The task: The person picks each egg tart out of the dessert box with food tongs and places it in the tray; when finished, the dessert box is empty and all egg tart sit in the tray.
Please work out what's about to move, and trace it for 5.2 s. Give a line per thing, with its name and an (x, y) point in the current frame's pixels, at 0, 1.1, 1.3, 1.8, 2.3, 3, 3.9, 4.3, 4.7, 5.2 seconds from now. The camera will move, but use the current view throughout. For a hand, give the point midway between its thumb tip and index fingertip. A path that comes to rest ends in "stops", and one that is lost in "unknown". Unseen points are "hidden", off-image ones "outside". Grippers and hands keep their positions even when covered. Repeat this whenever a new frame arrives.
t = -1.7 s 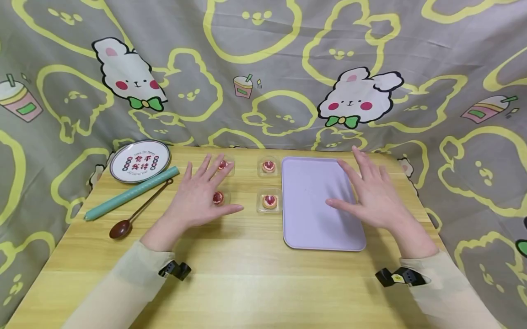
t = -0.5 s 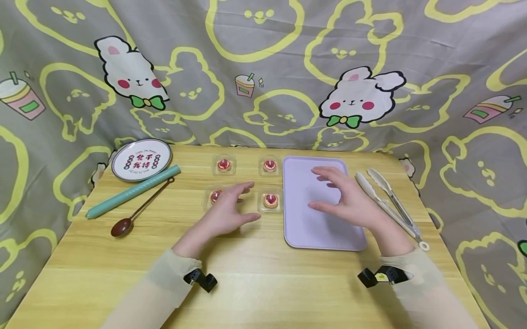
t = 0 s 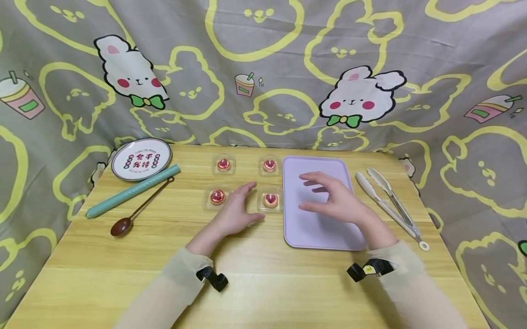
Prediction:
left hand: (260, 199) (266, 199) (267, 200) (269, 201) (269, 202) (270, 204) (268, 202) (266, 199) (268, 195) (273, 198)
right hand: (300, 193) (277, 199) (276, 200) (276, 199) (274, 199) (273, 199) (275, 199) (278, 196) (281, 196) (281, 199)

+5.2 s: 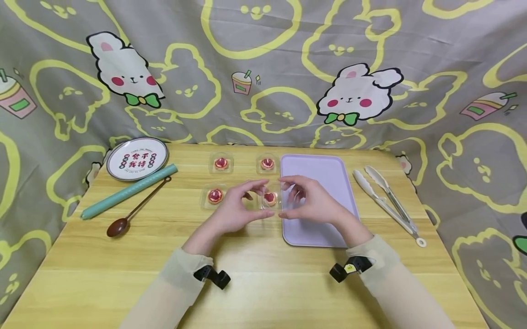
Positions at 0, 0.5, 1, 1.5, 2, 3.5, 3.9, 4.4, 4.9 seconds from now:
clear plastic dome lid: (270, 196) (274, 198) (274, 200) (271, 201) (271, 198) (269, 219) (268, 227) stops
left hand: (271, 197) (266, 199) (265, 202) (258, 206) (260, 203) (260, 215) (261, 224) (263, 227) (248, 217)
right hand: (280, 198) (281, 200) (282, 203) (286, 207) (283, 193) (279, 217) (276, 227) (275, 230) (273, 226)

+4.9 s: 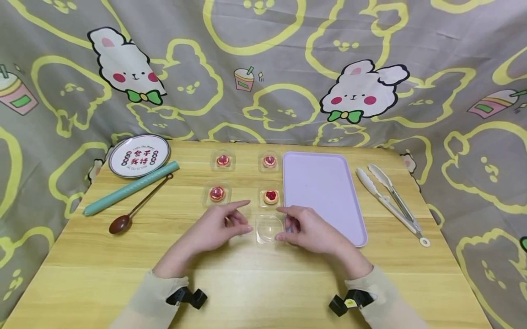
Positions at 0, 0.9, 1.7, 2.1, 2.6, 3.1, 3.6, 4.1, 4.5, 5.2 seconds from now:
clear plastic dome lid: (217, 194) (217, 194) (216, 194) (216, 194) (215, 193) (215, 192) (225, 189) (246, 194) (257, 200) (266, 203)
left hand: (250, 216) (205, 192) (214, 196) (214, 198) (214, 199) (214, 198) (211, 197) (216, 193) (252, 202) (258, 204)
right hand: (275, 225) (235, 194) (219, 194) (219, 195) (218, 194) (220, 193) (231, 190) (251, 195) (262, 201) (273, 202)

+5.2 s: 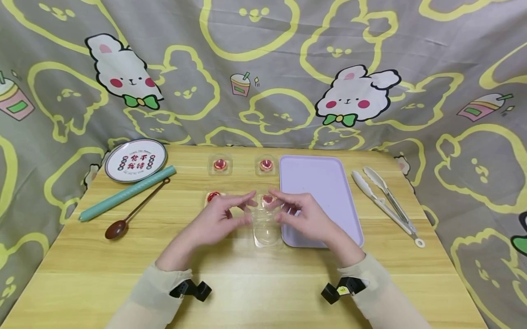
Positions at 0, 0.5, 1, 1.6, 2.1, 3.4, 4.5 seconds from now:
clear plastic dome lid: (263, 206) (263, 206) (262, 202) (263, 205) (254, 208) (232, 229) (238, 232)
left hand: (254, 206) (252, 212) (251, 191) (253, 205) (247, 208) (225, 230) (224, 211)
right hand: (270, 205) (273, 212) (275, 196) (274, 205) (264, 208) (237, 235) (255, 216)

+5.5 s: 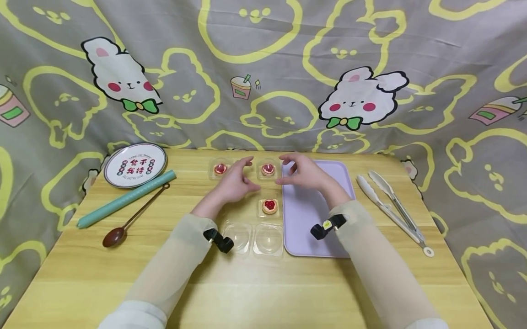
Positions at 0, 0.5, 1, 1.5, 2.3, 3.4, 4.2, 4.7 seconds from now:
clear plastic dome lid: (268, 169) (268, 169) (269, 171) (269, 170) (269, 171) (269, 172) (269, 174) (267, 188)
left hand: (256, 172) (261, 168) (265, 171) (266, 174) (266, 174) (265, 174) (265, 171) (261, 187)
right hand: (278, 170) (276, 168) (274, 170) (273, 172) (273, 172) (274, 173) (276, 173) (272, 189)

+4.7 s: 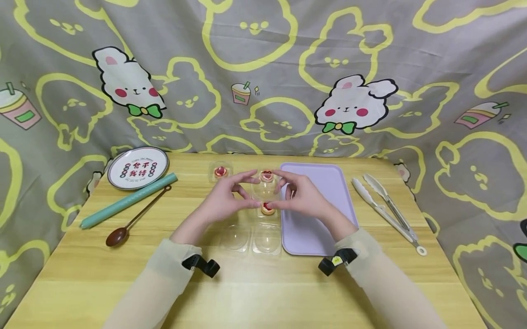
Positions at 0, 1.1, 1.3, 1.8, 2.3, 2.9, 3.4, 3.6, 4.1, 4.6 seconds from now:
clear plastic dome lid: (265, 186) (262, 206) (260, 206) (262, 197) (258, 210) (229, 208) (207, 218) (203, 226) (201, 233) (204, 235)
left hand: (259, 187) (251, 211) (252, 207) (251, 195) (250, 208) (218, 208) (195, 218) (191, 224) (190, 234) (190, 236)
right hand: (270, 189) (271, 213) (269, 210) (273, 192) (268, 206) (238, 207) (212, 217) (207, 227) (207, 234) (209, 237)

